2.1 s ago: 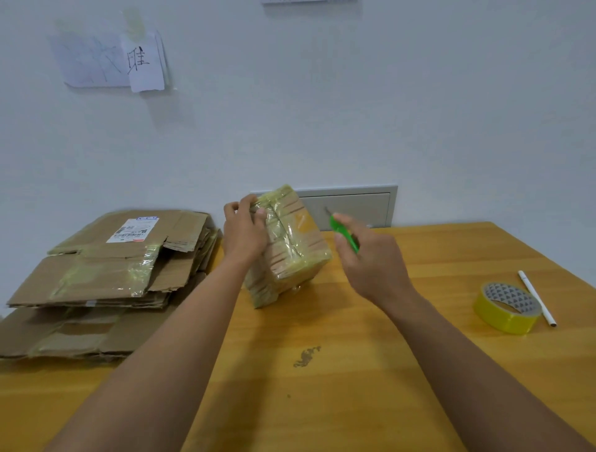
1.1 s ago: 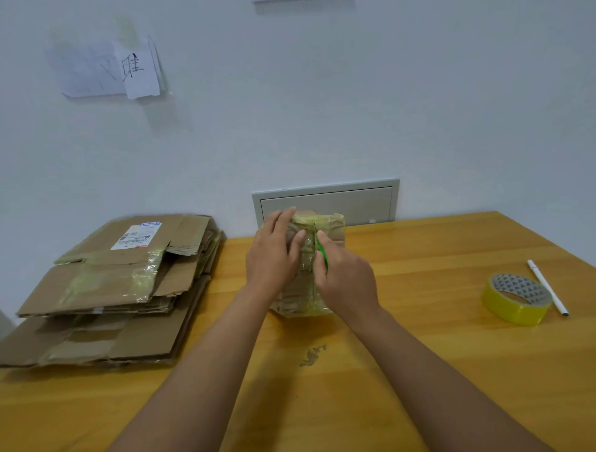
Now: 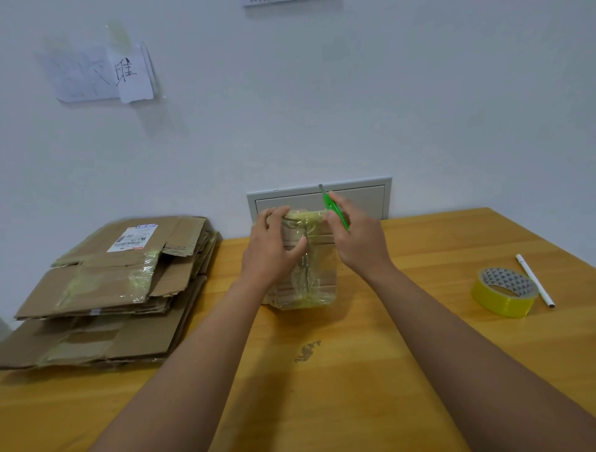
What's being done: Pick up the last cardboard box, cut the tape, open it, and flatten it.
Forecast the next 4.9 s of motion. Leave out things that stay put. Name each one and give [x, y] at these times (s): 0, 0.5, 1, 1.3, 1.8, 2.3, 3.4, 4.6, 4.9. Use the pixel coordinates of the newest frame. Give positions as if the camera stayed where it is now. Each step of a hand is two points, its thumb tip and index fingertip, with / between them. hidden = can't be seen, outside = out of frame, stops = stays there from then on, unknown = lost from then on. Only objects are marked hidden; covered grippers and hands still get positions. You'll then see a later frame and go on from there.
small taped cardboard box: [304, 261] [309, 264] [297, 268] [295, 267] [305, 250] [303, 251] [290, 244] [296, 245] [300, 247]
green utility knife: [335, 209] [342, 233] [341, 260] [333, 263] [311, 265] [303, 262] [311, 243] [299, 255] [301, 257]
left hand: [304, 238]/[286, 208] [315, 254]/[310, 209] [308, 271]/[306, 223] [299, 271]/[302, 230] [281, 275]/[274, 235] [279, 273]/[270, 233] [271, 253]/[252, 217] [274, 262]/[264, 220] [281, 266]/[272, 222]
right hand: [329, 210]/[327, 190] [337, 234]/[338, 215] [338, 264]/[336, 242] [328, 265]/[327, 242] [308, 267]/[299, 246] [299, 263]/[291, 243] [306, 246]/[294, 232] [296, 253]/[283, 245] [298, 258]/[287, 254]

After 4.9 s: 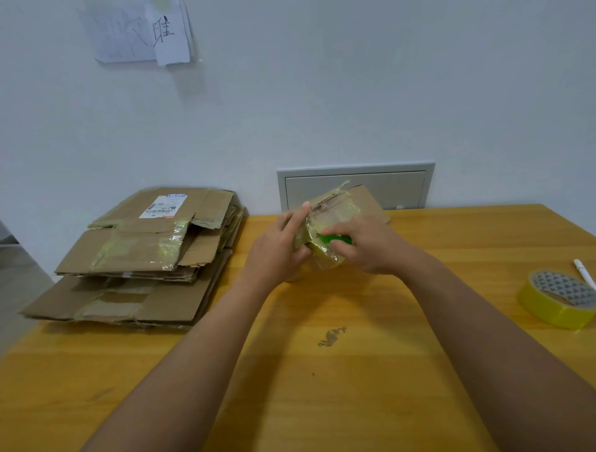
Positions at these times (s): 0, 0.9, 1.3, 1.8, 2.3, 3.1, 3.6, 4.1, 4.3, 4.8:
small taped cardboard box: [332, 228] [329, 227] [330, 228] [320, 226] [320, 226] [311, 212] [313, 214] [316, 215] [317, 216] [312, 214]
green utility knife: [334, 240] [332, 239] [330, 239] [321, 244] [318, 235] [324, 220] [326, 222] [323, 227] [322, 238] [327, 241]
left hand: [310, 247]/[306, 200] [304, 241]/[294, 204] [301, 238]/[293, 206] [294, 240]/[281, 230] [312, 273]/[292, 222] [318, 243]/[286, 213] [313, 250]/[296, 210] [316, 249]/[297, 212] [313, 252]/[294, 219] [314, 246]/[286, 208]
right hand: [331, 240]/[319, 235] [327, 239]/[314, 230] [325, 240]/[313, 230] [317, 245]/[307, 230] [313, 235]/[306, 221] [319, 221]/[309, 208] [320, 223]/[309, 208] [318, 226]/[309, 220] [318, 237]/[309, 234] [323, 241]/[315, 242]

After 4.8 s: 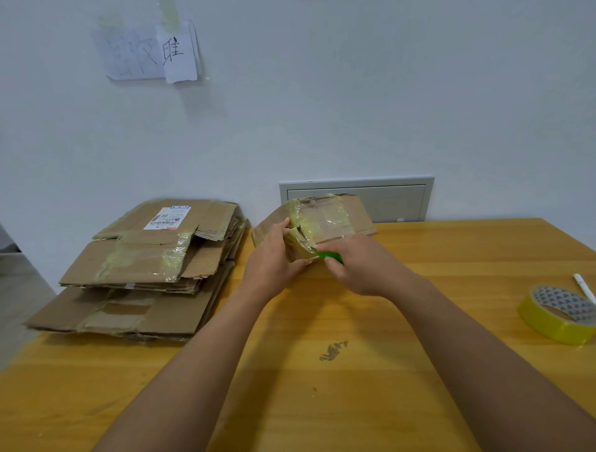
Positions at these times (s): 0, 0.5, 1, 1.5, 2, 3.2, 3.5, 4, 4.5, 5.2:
small taped cardboard box: [314, 227] [323, 242] [336, 243] [320, 240] [326, 250] [328, 249] [328, 252] [321, 252] [322, 253] [324, 259]
green utility knife: [329, 255] [351, 207] [346, 221] [364, 206] [348, 227] [336, 247] [331, 248] [321, 251] [322, 243] [328, 249]
left hand: [316, 259]/[289, 221] [308, 282]/[318, 253] [303, 243]/[266, 228] [310, 256]/[298, 198] [319, 259]/[307, 220] [305, 255]/[294, 220] [305, 259]/[293, 225] [297, 261]/[285, 228] [300, 265]/[291, 227] [304, 268]/[299, 229]
right hand: [325, 255]/[317, 256] [346, 209]/[345, 187] [342, 225]/[341, 202] [357, 212]/[363, 187] [342, 232]/[342, 208] [332, 250]/[324, 231] [327, 250]/[320, 233] [316, 253]/[309, 235] [318, 243]/[307, 231] [326, 249]/[319, 245]

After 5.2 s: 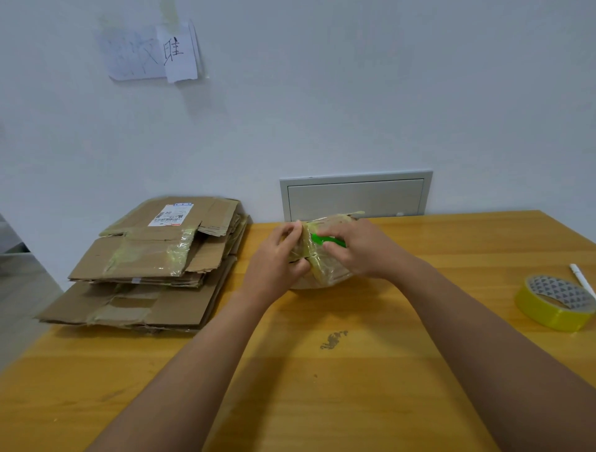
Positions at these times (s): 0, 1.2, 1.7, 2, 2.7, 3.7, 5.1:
small taped cardboard box: [323, 252] [331, 229] [331, 231] [327, 231] [322, 234] [325, 244] [323, 243]
green utility knife: [327, 240] [337, 241] [346, 234] [344, 240] [345, 241] [366, 214] [376, 204]
left hand: [304, 260]/[298, 223] [316, 271]/[305, 221] [325, 266]/[315, 228] [332, 267]/[314, 228] [334, 265]/[315, 236] [314, 280]/[315, 280] [315, 243]/[277, 225]
right hand: [325, 241]/[318, 237] [331, 241]/[326, 228] [340, 235]/[336, 222] [340, 242]/[332, 227] [340, 240]/[332, 226] [363, 218]/[367, 191] [372, 208]/[367, 212]

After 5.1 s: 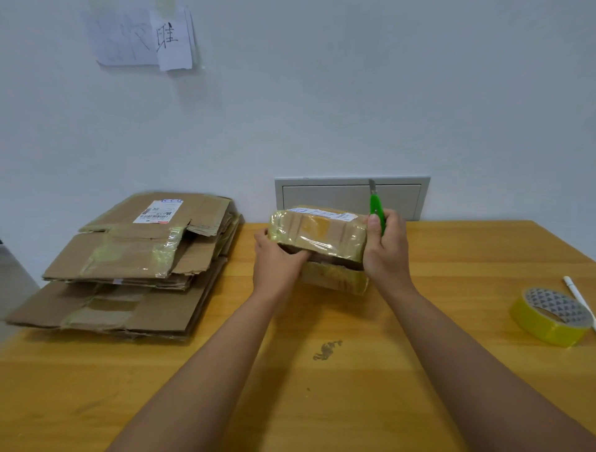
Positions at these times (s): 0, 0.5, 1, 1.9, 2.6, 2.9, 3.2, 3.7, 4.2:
small taped cardboard box: [319, 249] [304, 239] [310, 240] [309, 243] [310, 241] [317, 242] [304, 240] [299, 266] [296, 273]
green utility knife: [377, 210] [372, 213] [374, 200] [376, 201] [362, 209] [372, 214] [367, 215] [366, 243] [331, 252]
left hand: [311, 248]/[271, 227] [280, 230]/[258, 231] [289, 243]/[283, 246] [293, 235]/[268, 227] [274, 228]/[277, 230] [280, 236]/[283, 227] [259, 225]/[252, 208] [266, 271]/[247, 239] [275, 259]/[258, 231]
right hand: [373, 215]/[367, 218] [339, 218]/[363, 224] [353, 211]/[367, 215] [332, 208]/[374, 220] [323, 243]/[366, 225] [334, 247]/[376, 226] [332, 240]/[362, 230] [337, 249]/[357, 250] [304, 266]/[330, 254]

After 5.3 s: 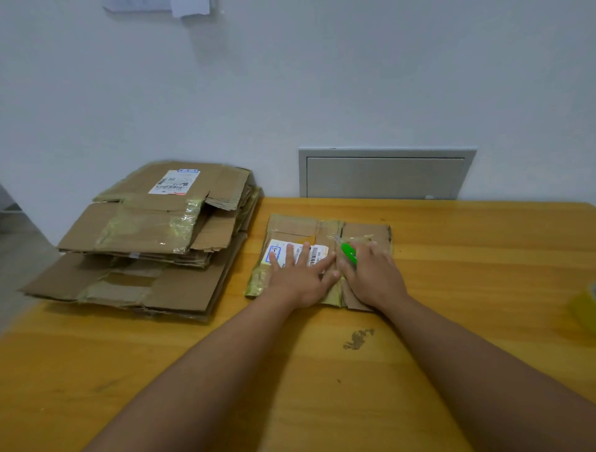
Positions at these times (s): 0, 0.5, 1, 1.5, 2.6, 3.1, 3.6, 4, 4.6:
small taped cardboard box: [321, 262] [322, 262] [324, 262] [374, 236] [149, 172] [140, 193] [150, 192] [164, 200] [145, 191]
green utility knife: [348, 253] [348, 253] [380, 246] [432, 217] [255, 166] [208, 197] [207, 209] [236, 198] [300, 206]
left hand: [340, 271]/[332, 249] [347, 281]/[326, 249] [348, 278]/[322, 243] [344, 267]/[313, 227] [142, 205]/[138, 168] [135, 217]/[148, 195] [172, 201]/[157, 186] [198, 214]/[187, 202] [244, 210]/[235, 181]
right hand: [343, 257]/[353, 243] [347, 259]/[352, 241] [367, 263]/[390, 252] [410, 239]/[427, 224] [228, 189]/[245, 177] [186, 218]/[210, 180] [182, 225]/[201, 201] [225, 200]/[227, 204] [296, 205]/[297, 230]

